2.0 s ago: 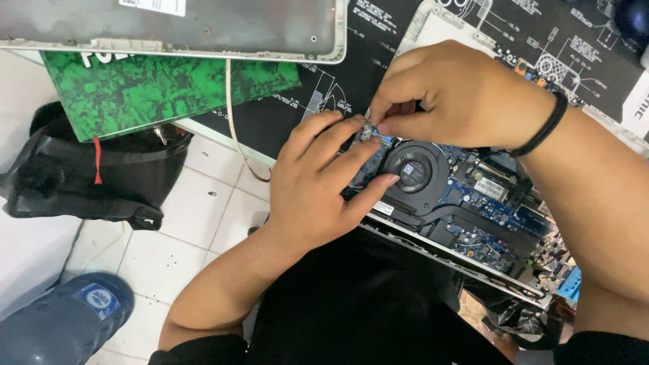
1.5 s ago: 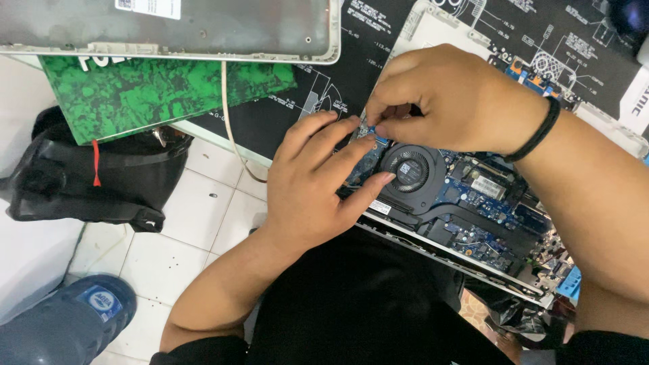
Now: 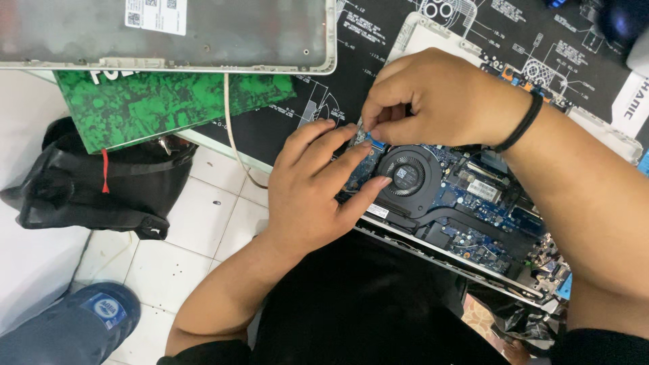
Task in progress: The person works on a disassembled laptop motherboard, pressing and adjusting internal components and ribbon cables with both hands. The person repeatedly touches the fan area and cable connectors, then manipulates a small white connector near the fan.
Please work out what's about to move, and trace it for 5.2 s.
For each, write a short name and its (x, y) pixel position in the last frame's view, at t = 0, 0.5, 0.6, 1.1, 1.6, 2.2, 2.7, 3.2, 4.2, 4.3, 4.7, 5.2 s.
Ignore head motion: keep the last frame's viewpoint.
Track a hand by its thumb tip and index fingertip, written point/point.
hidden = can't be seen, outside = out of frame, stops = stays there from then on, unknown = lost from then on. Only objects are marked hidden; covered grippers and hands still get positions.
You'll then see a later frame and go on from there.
right hand: (378, 134)/(371, 124) (383, 131)/(371, 126) (390, 134)/(374, 125) (389, 144)/(374, 133) (391, 157)/(372, 139) (400, 157)/(380, 139) stops

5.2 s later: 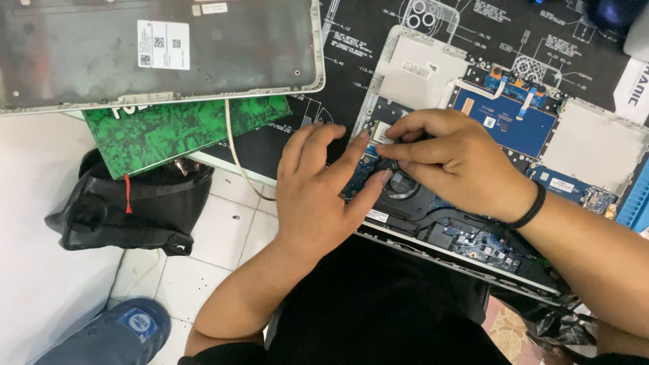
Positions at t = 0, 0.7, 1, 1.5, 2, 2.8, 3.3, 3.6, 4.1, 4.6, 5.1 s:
right hand: (402, 164)/(379, 152) (394, 150)/(388, 138) (406, 144)/(383, 132) (404, 146)/(379, 128) (403, 150)/(379, 131) (401, 152)/(378, 131) (403, 151)/(382, 136) (398, 151)/(380, 134) (401, 153)/(383, 141) (405, 163)/(373, 141) (412, 161)/(380, 141)

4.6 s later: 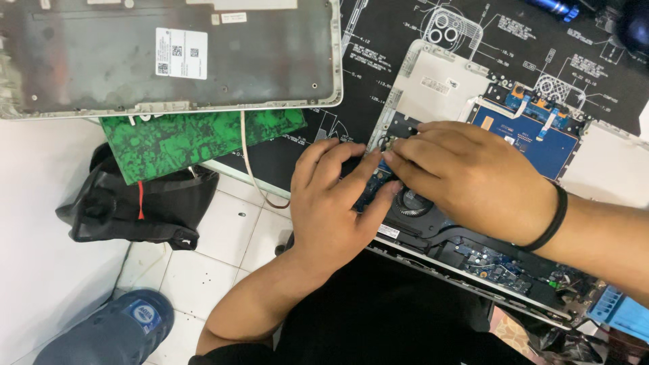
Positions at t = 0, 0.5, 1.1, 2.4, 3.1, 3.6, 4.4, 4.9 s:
left hand: (392, 187)/(376, 155) (392, 185)/(377, 153) (391, 189)/(380, 157) (392, 189)/(357, 154) (394, 189)/(360, 154) (394, 189)/(360, 154) (394, 189)/(359, 156) (393, 191)/(369, 168)
right hand: (419, 179)/(388, 156) (427, 177)/(395, 156) (425, 190)/(393, 168) (426, 171)/(375, 158) (418, 175)/(377, 159) (410, 184)/(376, 161) stops

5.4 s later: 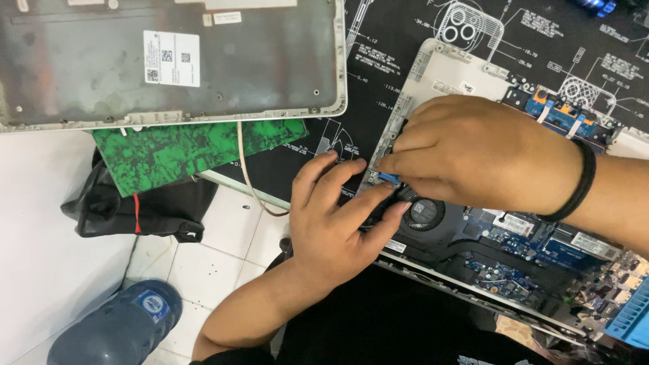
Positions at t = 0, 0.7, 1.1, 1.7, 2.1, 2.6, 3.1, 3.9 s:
left hand: (401, 205)/(386, 185) (400, 201)/(372, 180) (400, 201)/(373, 184) (400, 201)/(371, 184) (401, 202)/(370, 181) stops

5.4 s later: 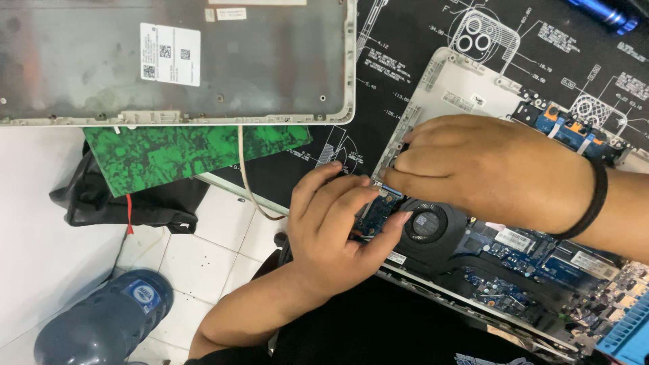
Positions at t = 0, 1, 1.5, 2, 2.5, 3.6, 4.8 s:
small ribbon cable with blue pull tab: (392, 191) (390, 190) (392, 189) (394, 182) (393, 182) (395, 190) (418, 178)
left hand: (401, 212)/(372, 191) (401, 212)/(372, 192) (376, 203)/(366, 194) (362, 205)/(360, 189) (366, 210)/(365, 193) (380, 215)/(369, 193) (410, 224)/(363, 156)
right hand: (432, 191)/(391, 179) (437, 191)/(389, 180) (425, 196)/(386, 179) (421, 187)/(389, 175) (420, 193)/(386, 174) (395, 186)/(395, 174) (428, 186)/(427, 167)

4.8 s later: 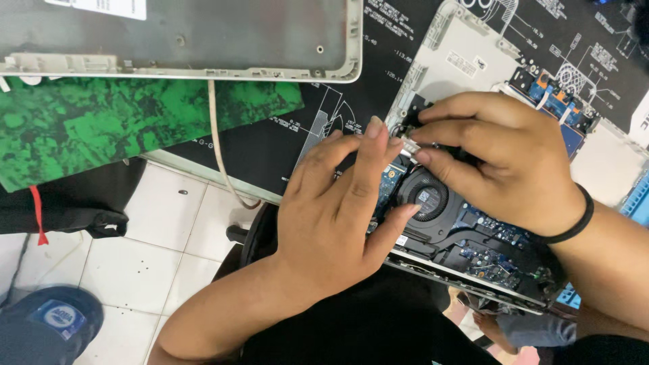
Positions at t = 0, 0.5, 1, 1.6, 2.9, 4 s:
small ribbon cable with blue pull tab: (411, 149) (416, 153) (406, 162) (397, 157) (392, 158) (384, 160)
left hand: (415, 198)/(377, 119) (416, 201)/(378, 119) (409, 204)/(379, 133) (409, 207)/(393, 165) (400, 201)/(375, 176) (395, 202)/(386, 168)
right hand: (421, 158)/(422, 136) (429, 158)/(433, 137) (423, 169)/(411, 133) (414, 168)/(389, 150) (450, 135)/(435, 113) (388, 160)/(374, 149)

